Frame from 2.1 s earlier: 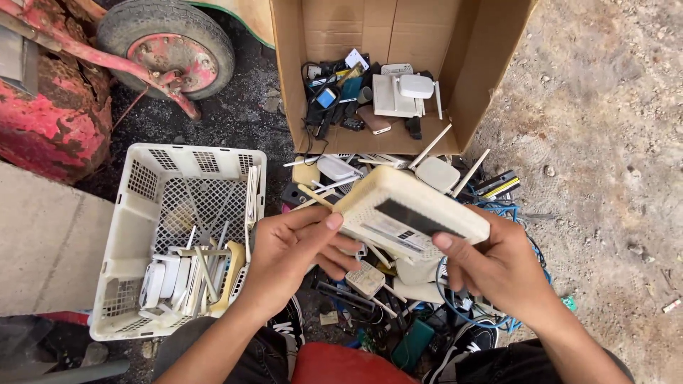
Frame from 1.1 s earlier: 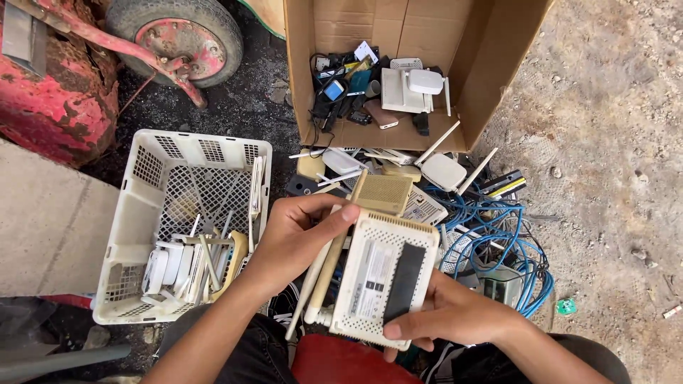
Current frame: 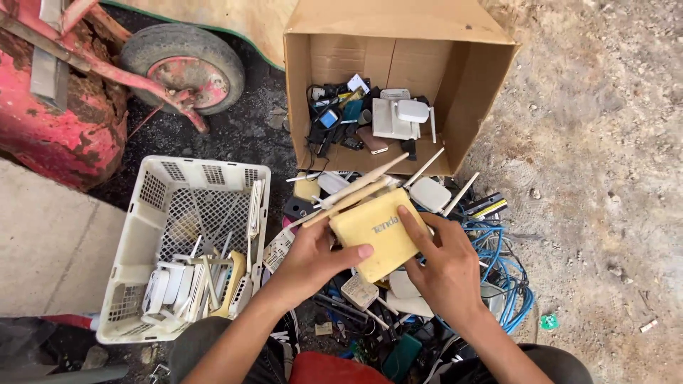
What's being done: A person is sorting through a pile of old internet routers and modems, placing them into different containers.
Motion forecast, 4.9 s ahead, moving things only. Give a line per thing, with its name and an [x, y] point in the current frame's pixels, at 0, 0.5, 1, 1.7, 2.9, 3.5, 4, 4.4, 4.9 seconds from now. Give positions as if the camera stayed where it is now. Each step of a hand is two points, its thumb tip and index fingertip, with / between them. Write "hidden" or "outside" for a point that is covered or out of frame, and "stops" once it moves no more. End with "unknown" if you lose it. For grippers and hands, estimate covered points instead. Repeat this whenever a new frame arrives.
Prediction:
yellowed Tenda router: [380, 233] [363, 234] [361, 243] [373, 246] [371, 254] [372, 251] [343, 251] [263, 228] [238, 205]
left hand: [370, 250]/[368, 207] [344, 240]/[330, 189] [333, 236]/[313, 188] [350, 263]/[352, 220] [377, 250]/[409, 288] [356, 243]/[347, 223] [317, 222]/[306, 186] [240, 225]/[241, 220] [222, 198]/[216, 194]
right hand: [410, 244]/[405, 209] [394, 260]/[399, 203] [391, 257]/[397, 217] [392, 259]/[390, 214] [400, 237]/[400, 215] [428, 249]/[413, 217] [366, 236]/[366, 216] [274, 205]/[273, 187] [249, 218]/[241, 207]

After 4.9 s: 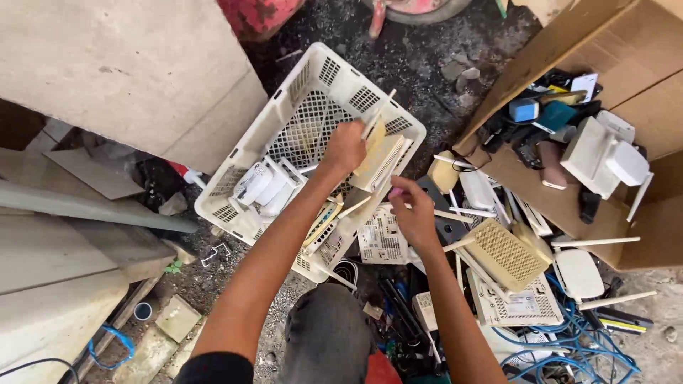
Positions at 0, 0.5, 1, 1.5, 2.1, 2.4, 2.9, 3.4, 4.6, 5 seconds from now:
yellowed Tenda router: [375, 158] [373, 162] [375, 162] [372, 186] stops
small white router with two antennas: [427, 310] [427, 310] [427, 310] [427, 310] [427, 310] [427, 310] [427, 310] [430, 312] [561, 358] [529, 340]
left hand: [365, 142]/[361, 133] [362, 175]/[360, 176] [362, 166]/[364, 157] [567, 381]/[580, 368] outside outside [536, 364]/[533, 352] [484, 337]/[472, 329] outside/[585, 364] outside/[577, 381]
right hand: [393, 196]/[391, 177] [389, 225]/[382, 213] [395, 240]/[387, 228] [540, 345]/[533, 323] outside outside/[592, 371] [529, 350]/[526, 338] [436, 328]/[447, 312] outside outside

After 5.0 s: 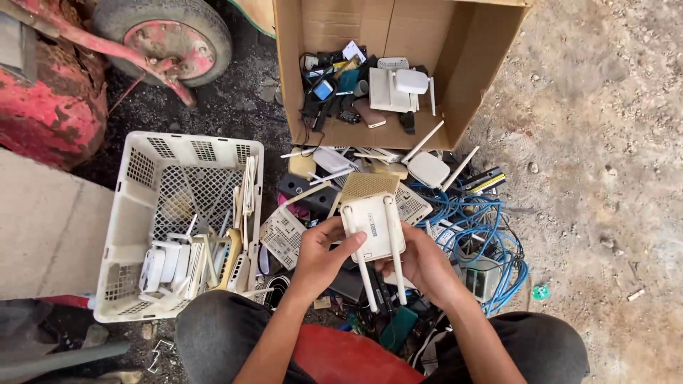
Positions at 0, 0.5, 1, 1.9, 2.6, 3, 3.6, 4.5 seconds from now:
small white router with two antennas: [372, 227] [366, 221] [361, 226] [376, 238] [389, 247] stops
left hand: [366, 237]/[365, 223] [363, 240]/[339, 192] [352, 239]/[337, 196] [369, 250]/[356, 208] [382, 261]/[371, 215] [348, 273]/[357, 230] [365, 274]/[366, 231] [357, 270]/[363, 239]
right hand: [403, 225]/[374, 236] [383, 255]/[392, 211] [409, 247]/[402, 230] [406, 204]/[423, 180] [404, 218]/[409, 181] [415, 211]/[423, 174] [408, 211]/[420, 177] [408, 212]/[416, 179]

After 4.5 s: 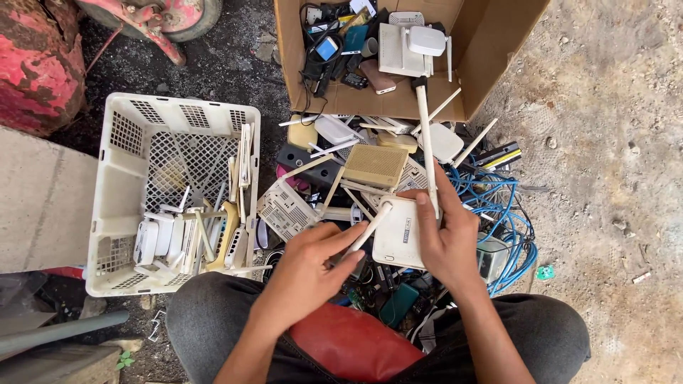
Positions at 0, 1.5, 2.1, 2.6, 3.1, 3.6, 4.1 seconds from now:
small white router with two antennas: [402, 231] [360, 229] [378, 213] [370, 231] [371, 244] [358, 238] [348, 241]
left hand: [360, 259]/[368, 225] [349, 228]/[352, 190] [339, 247]/[345, 187] [350, 277]/[347, 212] [349, 279]/[364, 267] [364, 270]/[359, 250] [370, 247]/[360, 232]
right hand: [421, 197]/[432, 158] [407, 214]/[412, 216] [415, 214]/[400, 183] [383, 241]/[386, 192] [388, 242]/[381, 209] [372, 243]/[373, 211] [362, 243]/[363, 213]

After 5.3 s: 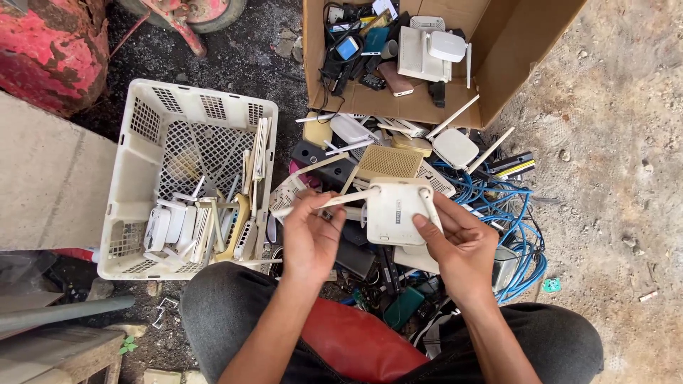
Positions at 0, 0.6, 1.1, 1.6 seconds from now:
small white router with two antennas: [397, 211] [437, 196] [434, 199] [411, 202]
left hand: [324, 197]/[313, 197] [351, 203]/[345, 181] [360, 212]/[359, 212] [332, 185]/[303, 172]
right hand: [418, 220]/[434, 193] [455, 207]/[469, 184] [452, 205]/[465, 182] [427, 209]/[442, 185]

